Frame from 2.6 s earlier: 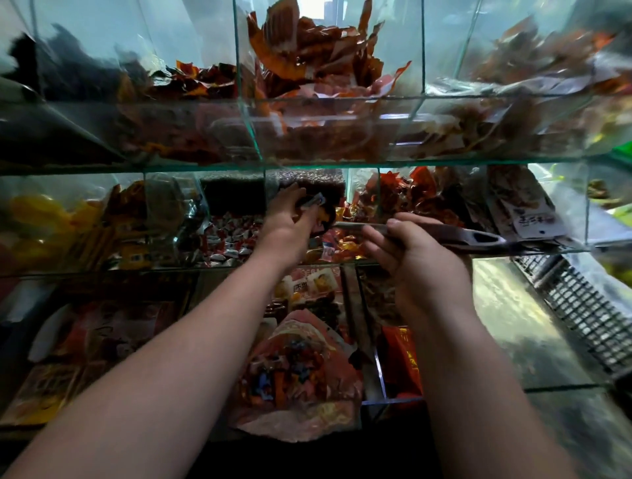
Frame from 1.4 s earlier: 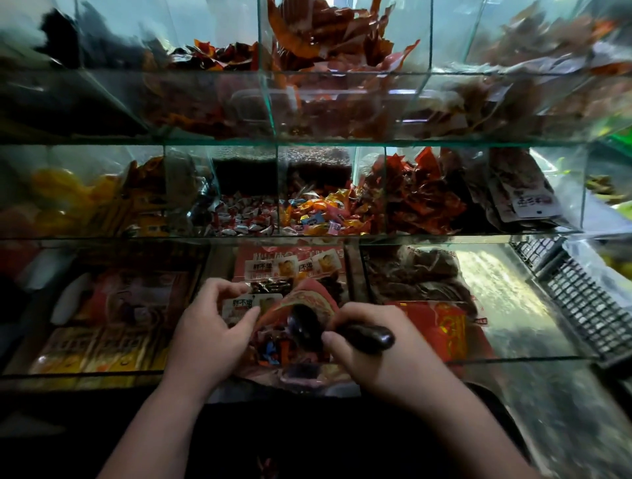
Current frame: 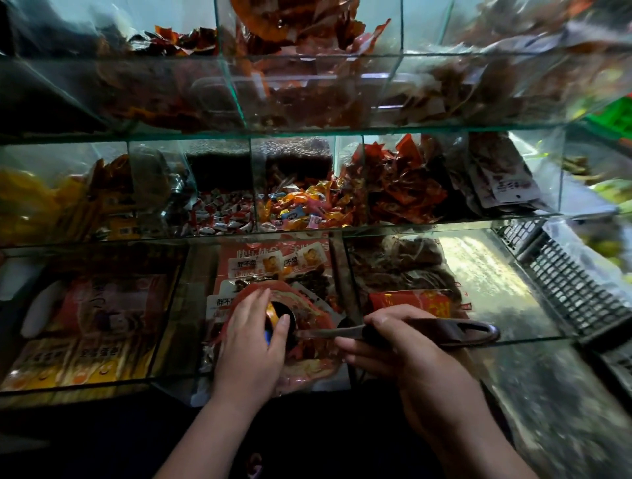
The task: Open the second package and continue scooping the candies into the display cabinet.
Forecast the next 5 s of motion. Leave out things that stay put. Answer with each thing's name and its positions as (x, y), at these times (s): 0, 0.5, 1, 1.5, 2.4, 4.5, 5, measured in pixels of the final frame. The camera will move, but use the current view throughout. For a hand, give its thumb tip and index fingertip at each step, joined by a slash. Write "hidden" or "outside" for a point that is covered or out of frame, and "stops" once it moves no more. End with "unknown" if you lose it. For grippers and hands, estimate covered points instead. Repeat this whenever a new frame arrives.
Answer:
dark-handled metal ladle: (375, 333) (391, 294) (350, 181) (330, 214) (287, 339) (394, 214) (334, 206)
red candy bag: (288, 341) (288, 341) (288, 341) (288, 341) (270, 330) (286, 337) (286, 337)
left hand: (286, 312)/(269, 284) (283, 271)/(284, 253) (302, 165)/(298, 149) (287, 192)/(271, 167) (245, 330)/(244, 326) (291, 181)/(275, 164) (279, 216)/(263, 197)
right hand: (370, 314)/(365, 322) (384, 292)/(379, 289) (354, 171)/(351, 168) (317, 211)/(314, 209) (278, 345)/(278, 340) (422, 191)/(400, 202) (326, 210)/(323, 206)

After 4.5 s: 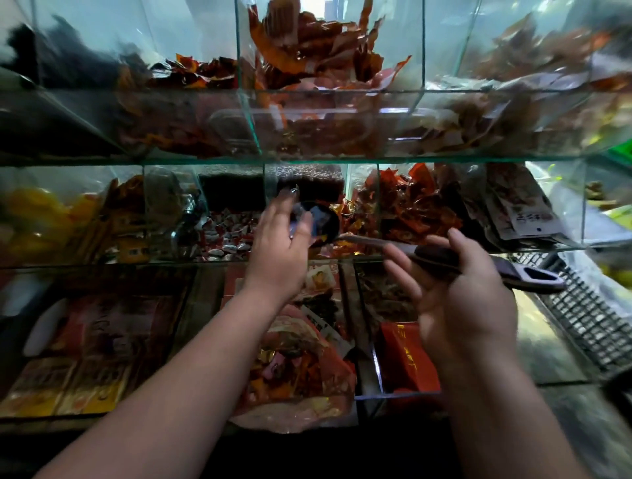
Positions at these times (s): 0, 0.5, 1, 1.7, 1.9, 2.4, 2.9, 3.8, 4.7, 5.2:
dark-handled metal ladle: (415, 253) (351, 241) (391, 370) (311, 372) (322, 351) (342, 345) (357, 359) (450, 363) (408, 268) (343, 359)
red candy bag: (294, 373) (294, 373) (294, 373) (285, 371) (279, 368) (289, 360) (301, 382) (333, 389) stops
left hand: (306, 212)/(290, 193) (293, 248)/(277, 226) (244, 337)/(236, 316) (246, 347)/(253, 348) (243, 331)/(249, 335) (254, 336)/(259, 342) (269, 354)/(280, 346) (326, 333)/(313, 306) (317, 248)/(296, 215) (317, 362)/(317, 342)
right hand: (445, 230)/(421, 241) (343, 246)/(340, 241) (364, 370)/(368, 408) (302, 369)/(304, 384) (317, 337)/(316, 354) (338, 326)/(335, 342) (361, 338)/(353, 348) (444, 372)/(443, 353) (400, 251)/(394, 269) (337, 371)/(332, 369)

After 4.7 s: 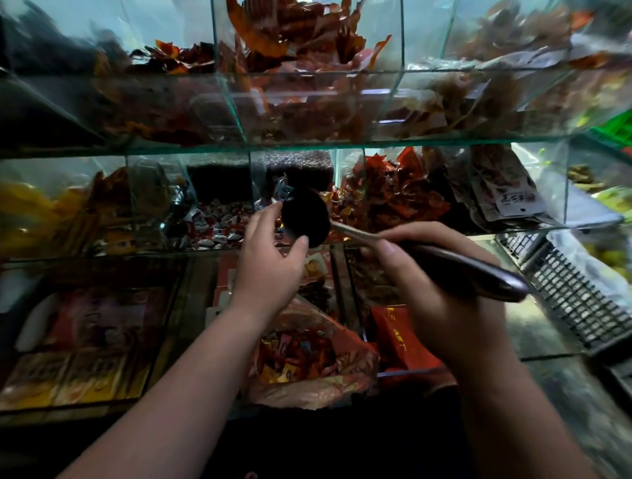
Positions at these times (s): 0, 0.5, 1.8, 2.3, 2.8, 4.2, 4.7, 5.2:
dark-handled metal ladle: (390, 247) (330, 338) (360, 351) (387, 347) (386, 311) (329, 231) (328, 277) (326, 334)
red candy bag: (308, 356) (308, 356) (295, 361) (302, 359) (303, 358) (302, 353) (308, 357) (289, 354)
left hand: (302, 232)/(281, 200) (306, 343)/(306, 324) (285, 346)/(276, 319) (317, 339)/(298, 320) (304, 327)/(289, 305) (305, 217)/(290, 190) (277, 328)/(254, 323) (247, 292)/(245, 302)
right hand: (382, 230)/(376, 248) (324, 350)/(320, 348) (360, 324)/(354, 332) (363, 346)/(366, 348) (374, 315)/(377, 303) (325, 249)/(320, 239) unknown

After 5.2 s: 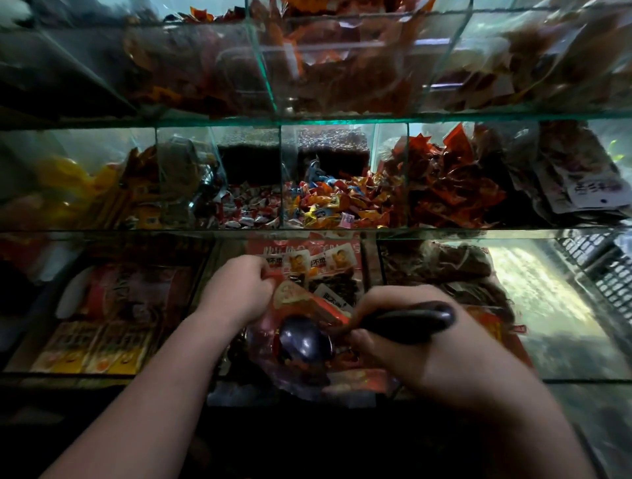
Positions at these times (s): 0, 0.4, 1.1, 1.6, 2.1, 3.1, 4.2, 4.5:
dark-handled metal ladle: (355, 329) (334, 319) (347, 322) (367, 317) (395, 308) (452, 206) (355, 320) (330, 349)
red candy bag: (311, 348) (308, 335) (314, 348) (311, 347) (308, 349) (318, 349) (318, 349) (302, 343)
left hand: (271, 276)/(268, 287) (275, 293)/(283, 289) (285, 326)/(294, 311) (289, 327)/(289, 306) (321, 337)/(314, 359) (329, 206)/(328, 196) (286, 288)/(291, 273) (265, 337)/(263, 330)
right hand: (350, 338)/(348, 335) (328, 318)/(331, 323) (335, 306)/(335, 321) (360, 295)/(358, 311) (387, 277)/(386, 294) (449, 171)/(441, 187) unknown

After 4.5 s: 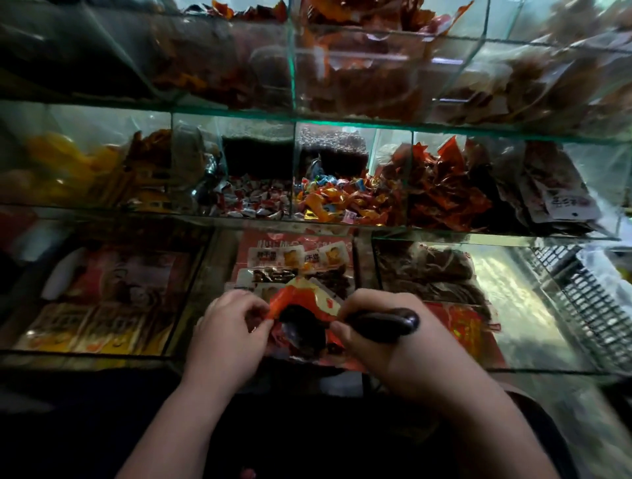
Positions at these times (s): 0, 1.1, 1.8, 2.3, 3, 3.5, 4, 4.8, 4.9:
dark-handled metal ladle: (346, 327) (327, 323) (342, 328) (391, 320) (456, 262) (384, 192) (422, 292) (318, 323) (326, 324)
red candy bag: (306, 328) (298, 329) (300, 330) (312, 332) (312, 332) (312, 332) (312, 332) (290, 325) (287, 327)
left hand: (271, 321)/(271, 314) (259, 303)/(254, 299) (260, 301)/(255, 298) (297, 306)/(299, 290) (329, 219)/(318, 195) (345, 173)/(325, 151) (277, 269)/(271, 246) (246, 305)/(252, 307) (243, 307)/(250, 309)
right hand: (328, 330)/(333, 326) (326, 312)/(323, 322) (348, 304)/(343, 310) (396, 298)/(391, 307) (452, 260)/(456, 247) (385, 204)/(379, 191) (433, 428)/(398, 351) (312, 326)/(314, 322) (323, 321)/(327, 315)

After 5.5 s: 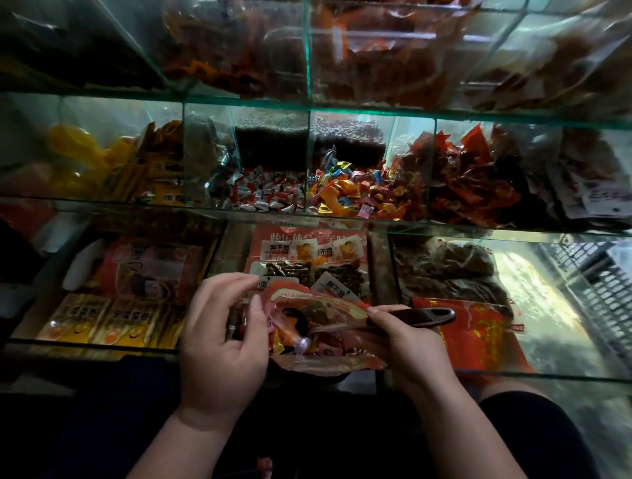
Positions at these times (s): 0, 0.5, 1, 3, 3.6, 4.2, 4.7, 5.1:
dark-handled metal ladle: (367, 322) (420, 321) (441, 325) (428, 330) (325, 328) (368, 325) (421, 319) (437, 322)
red candy bag: (314, 331) (314, 331) (314, 331) (314, 331) (310, 324) (315, 324) (325, 324) (325, 324)
left hand: (251, 295)/(253, 279) (345, 315)/(317, 297) (339, 322)/(324, 292) (271, 294)/(272, 289) (263, 301)/(266, 285) (263, 300)/(264, 281) (342, 309)/(322, 291) (334, 306)/(318, 284)
right hand: (366, 313)/(364, 314) (416, 302)/(416, 310) (437, 319)/(438, 315) (392, 383)/(419, 344) (318, 330)/(325, 332) (368, 309)/(369, 310) (402, 314)/(415, 308) (409, 318)/(430, 322)

